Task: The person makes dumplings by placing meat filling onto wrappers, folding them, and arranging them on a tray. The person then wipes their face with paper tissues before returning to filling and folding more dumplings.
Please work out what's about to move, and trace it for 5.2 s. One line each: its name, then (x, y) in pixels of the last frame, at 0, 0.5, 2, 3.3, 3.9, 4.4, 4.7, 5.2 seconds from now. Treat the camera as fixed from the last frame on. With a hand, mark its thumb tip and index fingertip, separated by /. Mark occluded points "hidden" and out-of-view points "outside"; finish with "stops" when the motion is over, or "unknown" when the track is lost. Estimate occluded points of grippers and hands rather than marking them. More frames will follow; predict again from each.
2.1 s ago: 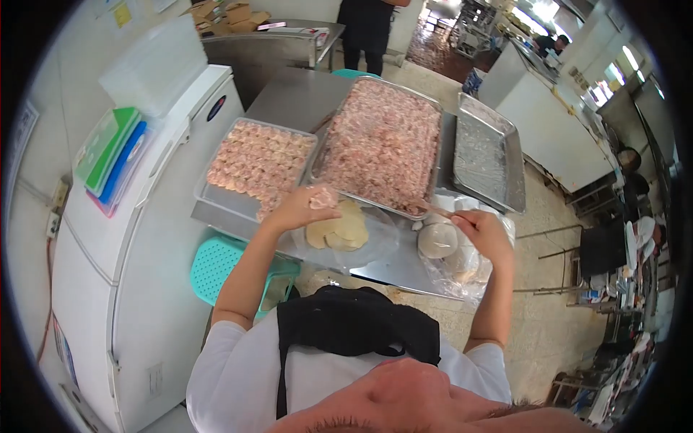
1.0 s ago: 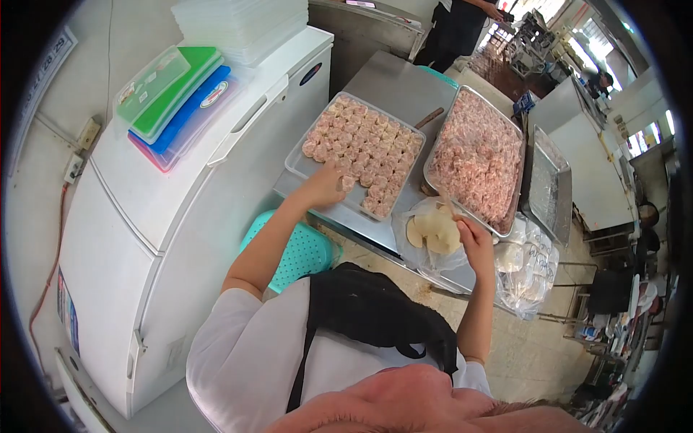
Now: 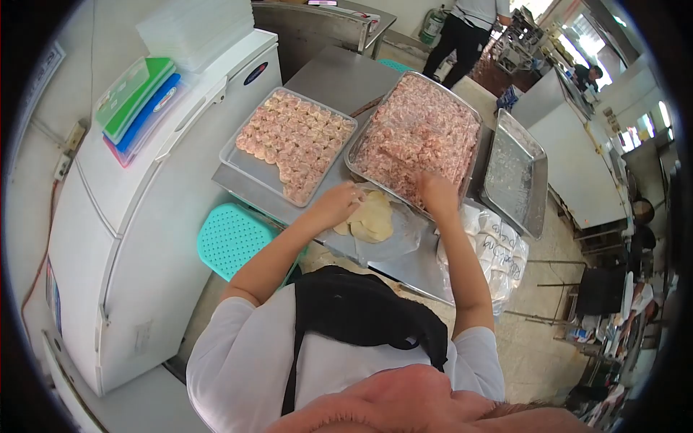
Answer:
wooden spatula: (403, 163) (395, 171) (406, 184) (432, 172) (409, 172) (446, 150) (453, 175) (431, 175)
meat dumpling in a round wrapper: hidden (355, 209) (365, 200) (402, 148) (384, 149) (410, 136) (421, 155) (412, 159)
left hand: (354, 204)/(362, 194) (358, 207)/(354, 203) (366, 208)/(365, 206) (401, 140)/(407, 136) (362, 115)/(394, 124) (412, 126)/(413, 121) (429, 167)/(431, 143) (422, 171)/(413, 151)
right hand: (417, 173)/(425, 180) (403, 171)/(408, 179) (407, 178)/(417, 186) (440, 170)/(423, 174) (425, 185)/(424, 176) (461, 171)/(454, 171) (467, 186)/(458, 183) (447, 185)/(445, 177)

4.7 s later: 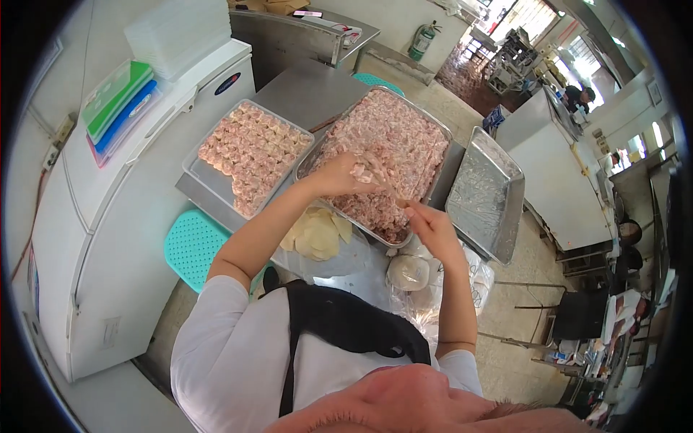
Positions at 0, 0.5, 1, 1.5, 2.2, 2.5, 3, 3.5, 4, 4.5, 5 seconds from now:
wooden spatula: (394, 196) (378, 195) (377, 206) (403, 200) (393, 200) (399, 208) (382, 208) (364, 220) (303, 202) (317, 213) (325, 226)
meat dumpling in a round wrapper: (363, 173) (358, 177) (353, 191) (348, 186) (361, 193) (359, 191) (359, 187) (340, 195) (283, 178) (221, 181) (230, 187)
left hand: (369, 187)/(375, 161) (366, 191)/(362, 168) (355, 205)/(360, 185) (361, 205)/(363, 149) (357, 203)/(376, 147) (360, 205)/(382, 161) (365, 202)/(357, 182) (348, 218)/(354, 184) (290, 197)/(298, 171) (218, 190)/(227, 165) (231, 191)/(242, 169)
right hand: (408, 208)/(400, 205) (394, 205)/(394, 198) (394, 219)/(389, 210) (418, 212)/(412, 208) (415, 214)/(410, 223) (416, 218)/(411, 218) (400, 214)/(399, 206) (381, 232)/(378, 225) (323, 212)/(326, 202) (317, 228)/(319, 223) (325, 241)/(325, 236)

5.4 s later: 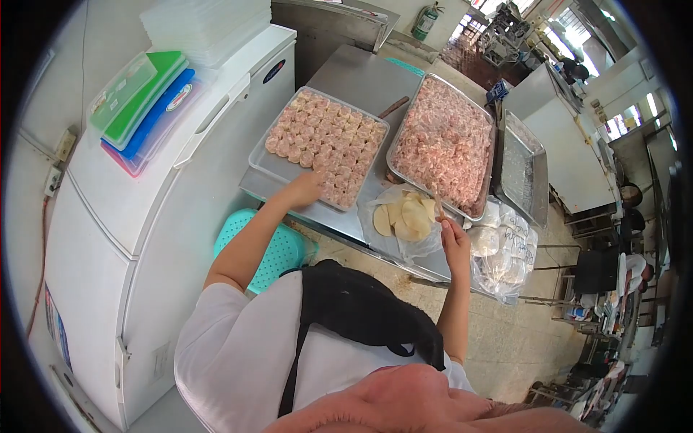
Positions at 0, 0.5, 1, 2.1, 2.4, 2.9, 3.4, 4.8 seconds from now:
wooden spatula: (439, 207) (475, 198) (444, 193) (440, 188) (465, 175) (473, 192) (449, 189) (473, 177)
meat dumpling in a round wrapper: (317, 179) (312, 170) (307, 161) stops
meat dumpling in a round wrapper: hidden hidden (415, 208) (396, 169) (411, 157) (405, 151) (399, 169) (446, 160)
left hand: (317, 184)/(322, 162) (334, 179)/(337, 166) (434, 216)/(438, 208) (397, 167)/(398, 164) (404, 139)/(417, 139) (406, 140)/(407, 135) (401, 160)/(403, 153) (459, 171)/(456, 136)
right hand: (446, 219)/(438, 217) (479, 193)/(481, 200) (455, 194)/(458, 198) (454, 187)/(451, 192) (468, 178)/(465, 175) (474, 188)/(478, 192) (460, 187)/(455, 191) (491, 192)/(485, 195)

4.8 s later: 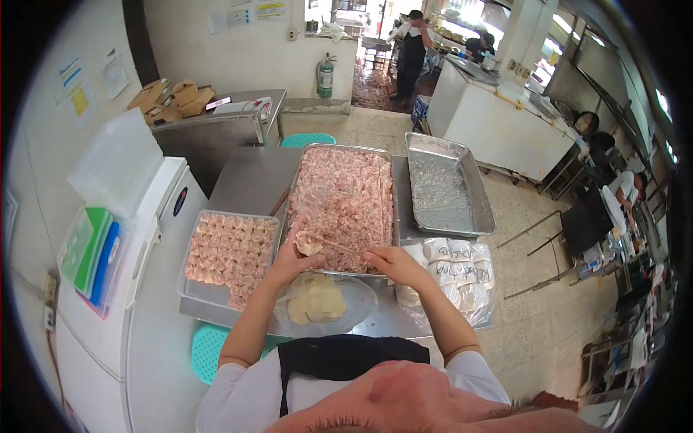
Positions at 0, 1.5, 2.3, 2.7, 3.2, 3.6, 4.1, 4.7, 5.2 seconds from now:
wooden spatula: (342, 248) (371, 258) (372, 243) (379, 285) (404, 378) (425, 414) (412, 387) (371, 270) (374, 259)
meat dumpling in a round wrapper: (309, 244) (315, 254) (320, 256) (329, 311) (346, 415) outside (379, 390) (321, 252) (335, 246)
left hand: (322, 250)/(310, 215) (328, 267)/(312, 234) (336, 262)/(319, 238) (345, 323)/(333, 295) (366, 423)/(362, 402) outside/(412, 422) (399, 394)/(399, 377) (334, 262)/(322, 232) (348, 257)/(341, 221)
right hand: (367, 254)/(368, 257) (389, 261)/(386, 256) (381, 248)/(378, 244) (389, 303)/(386, 294) (415, 391)/(409, 380) (441, 418)/(428, 416) (424, 390)/(414, 394) (381, 287)/(379, 276) (394, 266)/(387, 257)

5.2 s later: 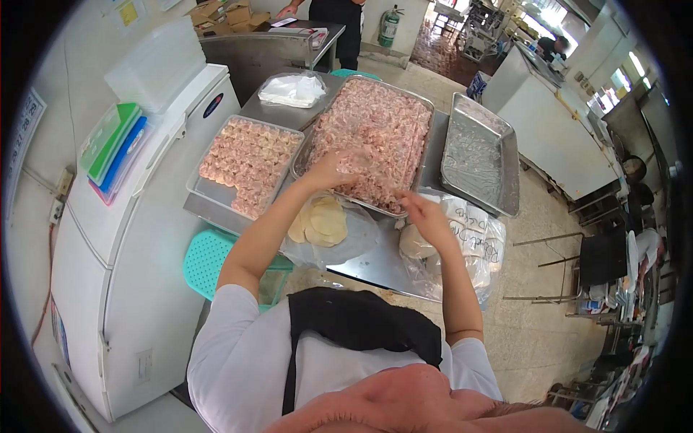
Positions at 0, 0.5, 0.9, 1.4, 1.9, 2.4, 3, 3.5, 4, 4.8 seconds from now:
wooden spatula: (387, 188) (405, 147) (368, 135) (334, 150) (376, 167) (373, 168) (379, 177) (377, 190) (384, 199) (353, 183)
meat dumpling in a round wrapper: (351, 166) (353, 162) (347, 156) (347, 159) (339, 160) (346, 172) (348, 174) (295, 165) (221, 183) (227, 184)
left hand: (361, 180)/(363, 142) (362, 173)/(361, 130) (355, 168)/(354, 132) (350, 175)/(353, 160) (350, 173)/(353, 165) (353, 179)/(351, 166) (362, 188)/(358, 166) (304, 179)/(301, 161) (227, 190)/(215, 170) (225, 191)/(229, 170)
right hand: (404, 201)/(400, 192) (414, 177)/(411, 169) (395, 168)/(394, 156) (378, 186)/(377, 180) (408, 194)/(404, 189) (403, 190)/(401, 183) (410, 192)/(410, 185) (405, 204)/(404, 196) (406, 212)/(406, 204) (390, 205)/(391, 197)

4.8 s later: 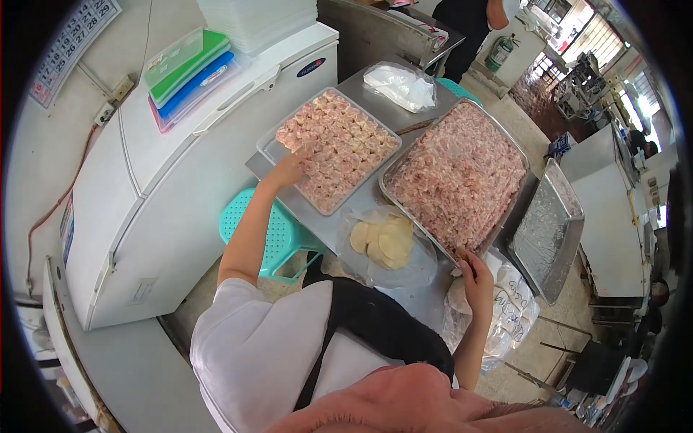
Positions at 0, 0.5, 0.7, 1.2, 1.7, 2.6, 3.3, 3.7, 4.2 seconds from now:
wooden spatula: (457, 248) (418, 210) (415, 202) (414, 187) (414, 187) hidden hidden hidden hidden
plastic pack of white tissues: (401, 87) (401, 87) (401, 87) (401, 87) (401, 87) (394, 100) (395, 104) (395, 93) (389, 89)
white paper tissue: hidden hidden hidden hidden hidden hidden (448, 95) (427, 134) (414, 116)
left hand: (300, 169)/(312, 148) (300, 161)/(305, 143) (300, 172)/(309, 152) (310, 171)/(319, 148) (371, 94)/(376, 71) (375, 84)/(370, 73) (369, 80)/(367, 74) (364, 66)/(370, 67) (359, 66)/(370, 65)
right hand: (464, 261)/(467, 252) (449, 235)/(452, 232) (455, 230)/(458, 230) (446, 221)/(453, 211) (398, 167)/(406, 151) (418, 106)/(428, 102) (478, 87)/(480, 85) (436, 103)/(437, 102) (429, 80)/(430, 74)

